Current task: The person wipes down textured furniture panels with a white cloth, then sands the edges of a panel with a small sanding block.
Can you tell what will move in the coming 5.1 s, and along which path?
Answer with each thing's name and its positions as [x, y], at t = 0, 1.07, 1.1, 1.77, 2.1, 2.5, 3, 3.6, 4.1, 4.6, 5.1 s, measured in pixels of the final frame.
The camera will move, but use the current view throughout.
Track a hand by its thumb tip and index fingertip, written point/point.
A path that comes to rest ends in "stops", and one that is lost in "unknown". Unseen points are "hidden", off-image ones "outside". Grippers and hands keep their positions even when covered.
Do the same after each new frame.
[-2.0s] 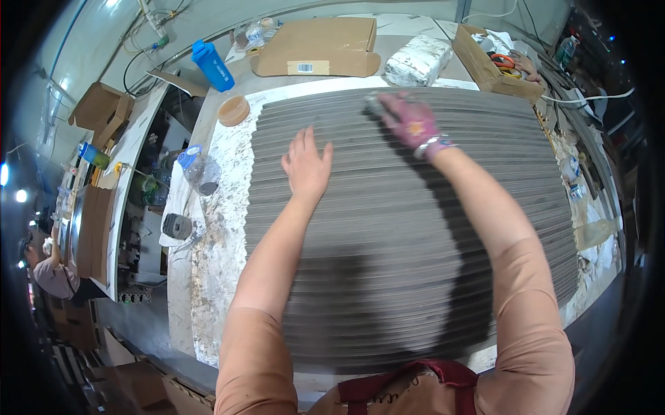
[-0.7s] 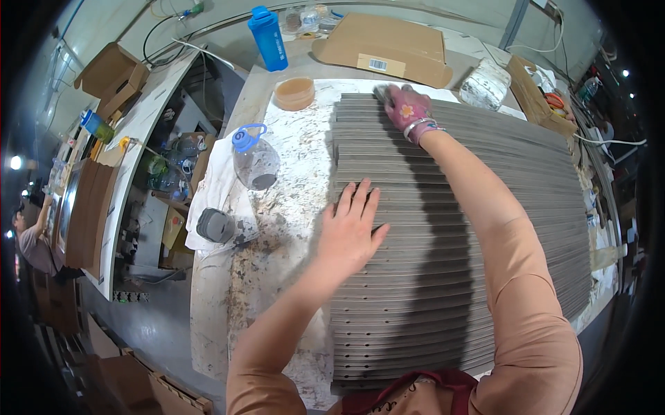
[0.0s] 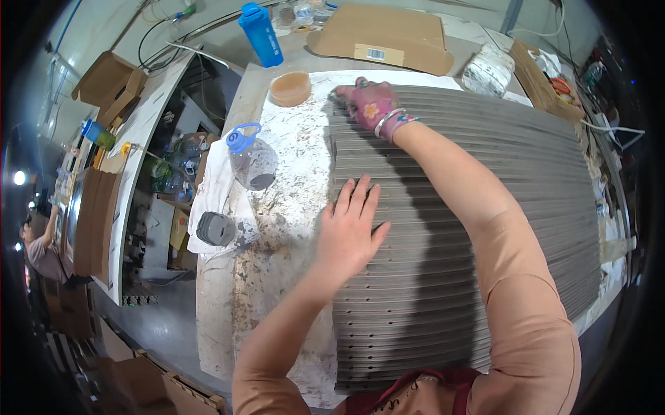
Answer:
small grey sanding block: [340, 96] [325, 115] [312, 129] [469, 111] [330, 114] [340, 114] [440, 126] [457, 126] [345, 135] [471, 143] [456, 141]
left hand: [384, 224]/[373, 188] [319, 230]/[308, 204] [323, 228]/[313, 203] [319, 230]/[310, 205] [322, 228]/[312, 202] [325, 229]/[312, 202] [316, 231]/[306, 204] [316, 230]/[304, 204] [320, 226]/[308, 202] [309, 229]/[303, 201] [309, 229]/[301, 204]
right hand: [357, 101]/[351, 91] [347, 116]/[345, 105] [339, 121]/[339, 112] [463, 120]/[460, 108] [348, 122]/[342, 110] [362, 124]/[349, 108] [449, 132]/[440, 119] [462, 143]/[458, 120] [369, 141]/[364, 130] [476, 158]/[475, 140] [466, 157]/[461, 135]

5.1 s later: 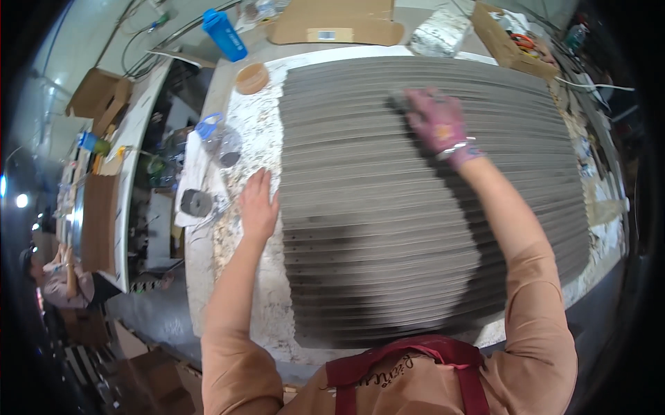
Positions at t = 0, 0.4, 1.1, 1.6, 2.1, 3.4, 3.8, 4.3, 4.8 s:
small grey sanding block: [401, 103] [375, 103] [304, 143] [387, 134] [370, 138] [290, 173] [348, 179] [314, 204] [425, 195]
left hand: [277, 194]/[268, 173] [281, 193]/[272, 171] [287, 189]/[276, 169] [284, 189]/[274, 170] [289, 188]/[278, 168] [278, 293]/[267, 270] [284, 290]/[272, 268] stops
right hand: [413, 116]/[407, 96] [377, 118]/[371, 104] [323, 149]/[327, 130] [409, 147]/[401, 132] [377, 152]/[369, 136] [311, 188]/[301, 171] [365, 200]/[358, 181] [349, 213]/[345, 192] [443, 209]/[432, 188]

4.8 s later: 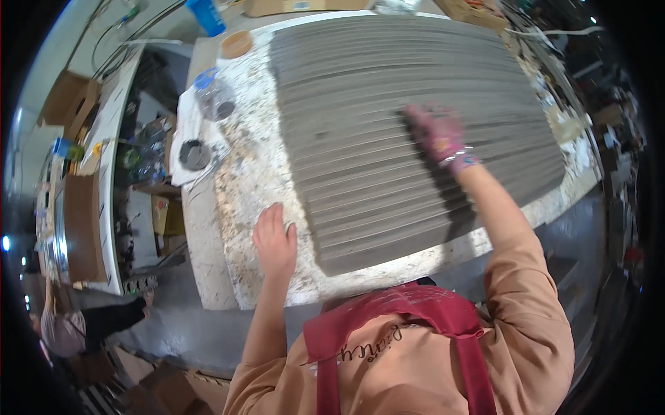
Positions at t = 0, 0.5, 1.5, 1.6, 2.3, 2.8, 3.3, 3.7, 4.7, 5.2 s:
small grey sanding block: [407, 116] [349, 126] [442, 117] [418, 125] [355, 135] [472, 126] [362, 144] [308, 188] [319, 207] [384, 193]
left hand: [292, 227]/[279, 206] [295, 225]/[283, 204] [292, 225]/[281, 205] [291, 225]/[280, 206] [295, 224]/[283, 205] [294, 223]/[281, 204] [334, 272]/[302, 237] [347, 266]/[316, 234] stops
right hand: [426, 125]/[412, 109] [364, 134]/[350, 122] [445, 137]/[439, 113] [437, 141]/[430, 117] [368, 147]/[354, 128] [466, 140]/[463, 120] [383, 170]/[370, 147] [336, 195]/[314, 179] [352, 216]/[334, 198] [390, 213]/[374, 189]

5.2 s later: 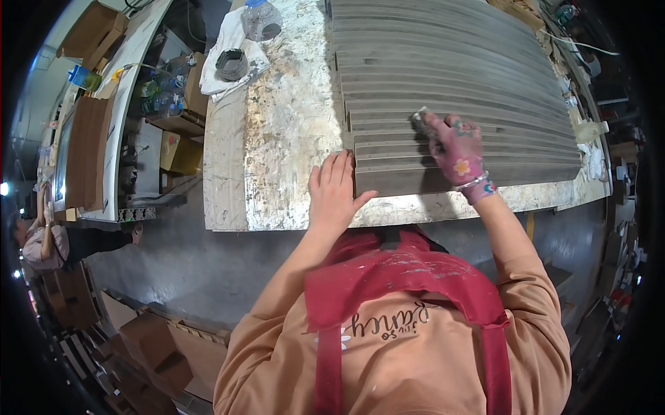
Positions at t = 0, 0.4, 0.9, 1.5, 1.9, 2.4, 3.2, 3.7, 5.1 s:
small grey sanding block: [423, 122] [397, 141] [356, 160] [520, 149] [519, 149] [530, 127] [521, 123] [517, 129] [511, 165]
left hand: [371, 193]/[347, 157] [371, 193]/[348, 157] [363, 194]/[342, 163] [367, 195]/[339, 161] [362, 196]/[333, 161] [352, 198]/[324, 161] [351, 198]/[325, 163] [358, 197]/[326, 162] [356, 198]/[322, 166]
right hand: [426, 144]/[415, 117] [409, 168]/[393, 141] [390, 181]/[375, 152] [512, 164]/[516, 142] [516, 165]/[518, 144] [522, 142]/[523, 122] [520, 142]/[520, 124] [513, 139]/[518, 123] [516, 177]/[514, 156]

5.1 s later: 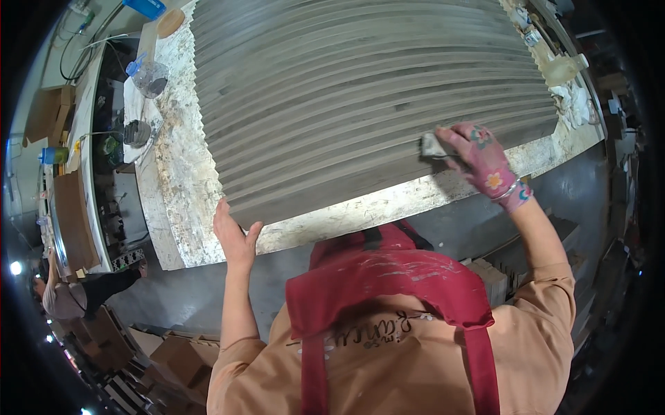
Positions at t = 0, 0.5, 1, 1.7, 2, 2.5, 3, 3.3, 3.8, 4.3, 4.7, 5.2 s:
small grey sanding block: [433, 146] [485, 118] [540, 115] [438, 134] [272, 183] [208, 205] [264, 188] [252, 194] [443, 96] [483, 64] [449, 53] [191, 128]
left hand: [262, 222]/[225, 200] [260, 223]/[224, 201] [247, 225]/[218, 206] [252, 226]/[222, 211] [258, 221]/[226, 204] [269, 218]/[236, 205] [273, 219]/[238, 202] [262, 223]/[228, 210] [256, 225]/[222, 212] [217, 225]/[197, 206] [206, 175]/[189, 161] [212, 168]/[193, 155]
right hand: [446, 159]/[435, 134] [486, 128]/[475, 109] [538, 127]/[539, 107] [464, 142]/[446, 127] [298, 181]/[280, 175] [229, 201]/[213, 193] [282, 196]/[266, 186] [270, 197]/[259, 183] [448, 113]/[442, 88] [489, 85]/[486, 60] [463, 64]/[453, 43] [196, 122]/[200, 117]

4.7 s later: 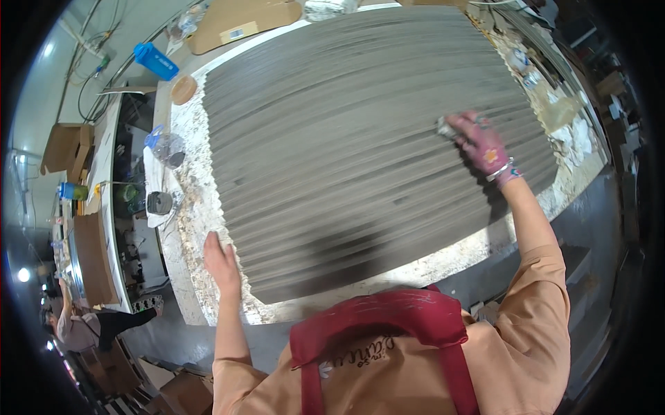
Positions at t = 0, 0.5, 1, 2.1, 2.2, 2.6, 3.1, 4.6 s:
small grey sanding block: [448, 129] [212, 212] [281, 156] [231, 174] [216, 185] [222, 180] [209, 166] [231, 111]
left hand: [227, 247]/[211, 234] [233, 242]/[215, 229] [239, 244]/[218, 230] [217, 203]/[200, 190] [218, 202]/[202, 189] [220, 201]/[205, 189] [221, 203]/[206, 191] [225, 208]/[210, 194]
right hand: [461, 139]/[451, 119] [217, 209]/[219, 200] [308, 152]/[292, 141] [239, 176]/[228, 168] [229, 183]/[218, 179] [238, 176]/[218, 173] [222, 161]/[206, 156] [244, 105]/[224, 98]

